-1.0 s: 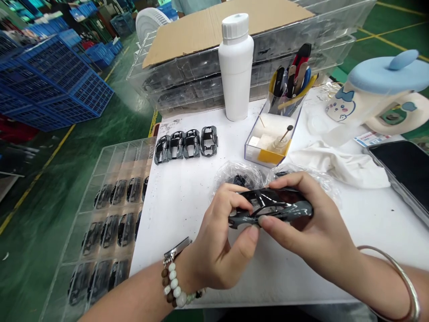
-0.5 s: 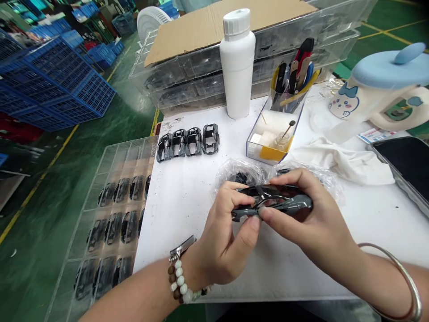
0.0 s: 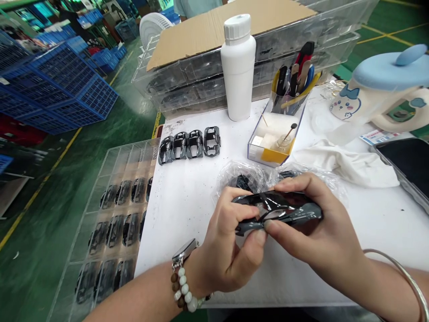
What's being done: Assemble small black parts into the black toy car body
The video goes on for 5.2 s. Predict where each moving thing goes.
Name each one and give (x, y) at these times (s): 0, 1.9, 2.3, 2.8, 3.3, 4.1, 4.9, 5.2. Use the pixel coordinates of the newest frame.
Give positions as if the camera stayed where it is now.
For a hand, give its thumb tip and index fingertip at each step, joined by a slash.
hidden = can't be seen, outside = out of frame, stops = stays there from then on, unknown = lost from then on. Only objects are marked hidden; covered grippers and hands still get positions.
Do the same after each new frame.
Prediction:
black toy car body: (277, 211) (265, 209) (264, 210) (265, 209) (265, 208) (268, 206) (269, 212) (269, 204)
thin needle tool with black knob: (287, 136) hidden hidden hidden hidden (283, 128) stops
left hand: (260, 234)/(263, 213) (248, 236)/(259, 224) (250, 237)/(260, 227) (253, 237)/(259, 224) (250, 232)/(261, 221) (253, 233)/(257, 212) (255, 237)/(260, 215) (254, 227)/(259, 206)

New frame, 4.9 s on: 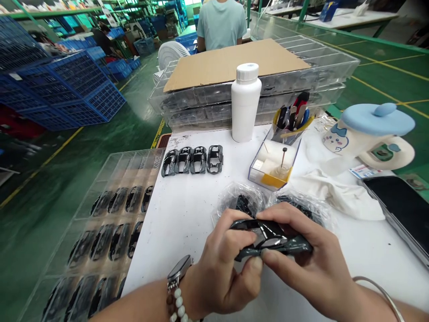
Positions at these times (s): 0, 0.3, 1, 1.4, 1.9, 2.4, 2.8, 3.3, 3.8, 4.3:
black toy car body: (271, 239) (271, 230) (272, 235) (274, 233) (272, 227) (275, 238) (274, 255) (279, 241) (279, 239) (279, 237)
left hand: (256, 262)/(263, 242) (256, 252)/(261, 232) (257, 256)/(264, 237) (259, 250)/(262, 232) (260, 246)/(256, 227) (258, 261)/(259, 245) (260, 279)/(263, 267) (257, 269)/(268, 249) (262, 265)/(267, 250) (257, 261)/(263, 242)
right hand: (263, 245)/(261, 223) (264, 239)/(261, 217) (265, 240)/(258, 216) (266, 239)/(259, 215) (268, 235)/(267, 198) (271, 257)/(272, 213) (279, 271)/(272, 226) (275, 257)/(273, 216) (279, 255)/(285, 209) (280, 256)/(285, 208)

